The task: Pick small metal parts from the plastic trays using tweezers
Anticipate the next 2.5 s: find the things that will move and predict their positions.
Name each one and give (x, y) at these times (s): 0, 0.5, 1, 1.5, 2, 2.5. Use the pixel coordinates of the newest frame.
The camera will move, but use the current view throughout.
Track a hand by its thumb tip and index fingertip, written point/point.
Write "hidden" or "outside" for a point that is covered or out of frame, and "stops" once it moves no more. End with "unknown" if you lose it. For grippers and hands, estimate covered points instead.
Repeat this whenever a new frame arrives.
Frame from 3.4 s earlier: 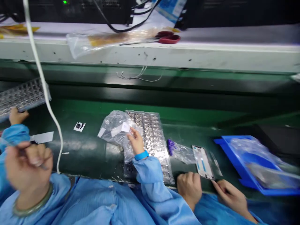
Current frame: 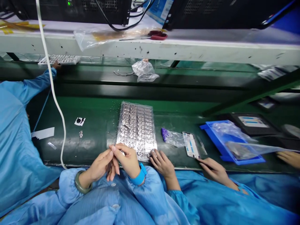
silver tweezers: (112, 164) (103, 172) (96, 166) (93, 148) (84, 134) (81, 134)
left hand: (112, 151)/(119, 156) (107, 160)/(112, 165) (100, 153)/(104, 161) (95, 140)/(101, 146) (84, 139)/(86, 137) (84, 136)/(79, 135)
right hand: (113, 148)/(110, 150) (143, 162)/(141, 160) unknown

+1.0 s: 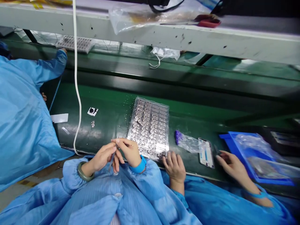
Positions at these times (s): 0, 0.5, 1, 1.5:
silver tweezers: (112, 159) (109, 141) (97, 125) (92, 124)
left hand: (117, 147)/(120, 156) (111, 134)/(116, 140) (96, 130)/(99, 128) (96, 127)/(91, 125)

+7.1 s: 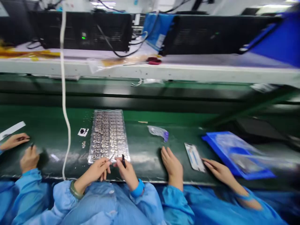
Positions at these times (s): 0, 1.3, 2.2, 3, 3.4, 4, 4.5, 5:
silver tweezers: (111, 160) (115, 147) (113, 148) hidden hidden (106, 144) (106, 157) (104, 145)
black tweezers: (124, 161) (129, 145) (121, 144) (110, 149) (121, 134) (120, 135) (113, 143) (110, 148)
left hand: (111, 161)/(110, 166) (115, 145)/(119, 156) (114, 147)/(115, 156) (113, 151)/(115, 152) (111, 148)/(115, 150) (103, 135)/(108, 134) (103, 138)/(107, 142) (101, 141)/(104, 143)
right hand: (118, 160)/(115, 160) (118, 141)/(119, 146) (112, 142)/(114, 147) (109, 149)/(108, 149) (119, 132)/(119, 134) (109, 135)/(112, 140) (103, 144)/(106, 149) (100, 151)/(101, 151)

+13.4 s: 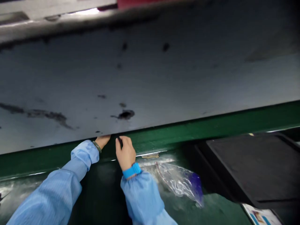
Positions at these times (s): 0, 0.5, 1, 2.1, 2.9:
clear tray of small metal parts: hidden (106, 115) (104, 108) (104, 108) (109, 116)
black tweezers: (120, 142) (132, 186) outside outside outside
left hand: (111, 130)/(115, 122) (118, 113)/(119, 107) (128, 172)/(128, 159) outside (109, 131)/(103, 123)

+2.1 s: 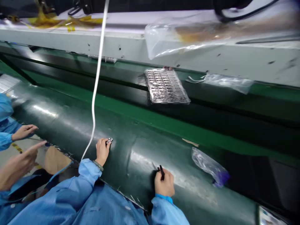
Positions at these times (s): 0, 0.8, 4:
clear tray of small metal parts: (166, 86) (167, 100) hidden
black tweezers: (162, 173) (162, 178) (204, 223)
left hand: (109, 143)/(108, 141) (171, 110)/(168, 102) (221, 117)/(221, 112)
right hand: (161, 172)/(162, 168) (163, 178)/(162, 174) outside/(207, 221)

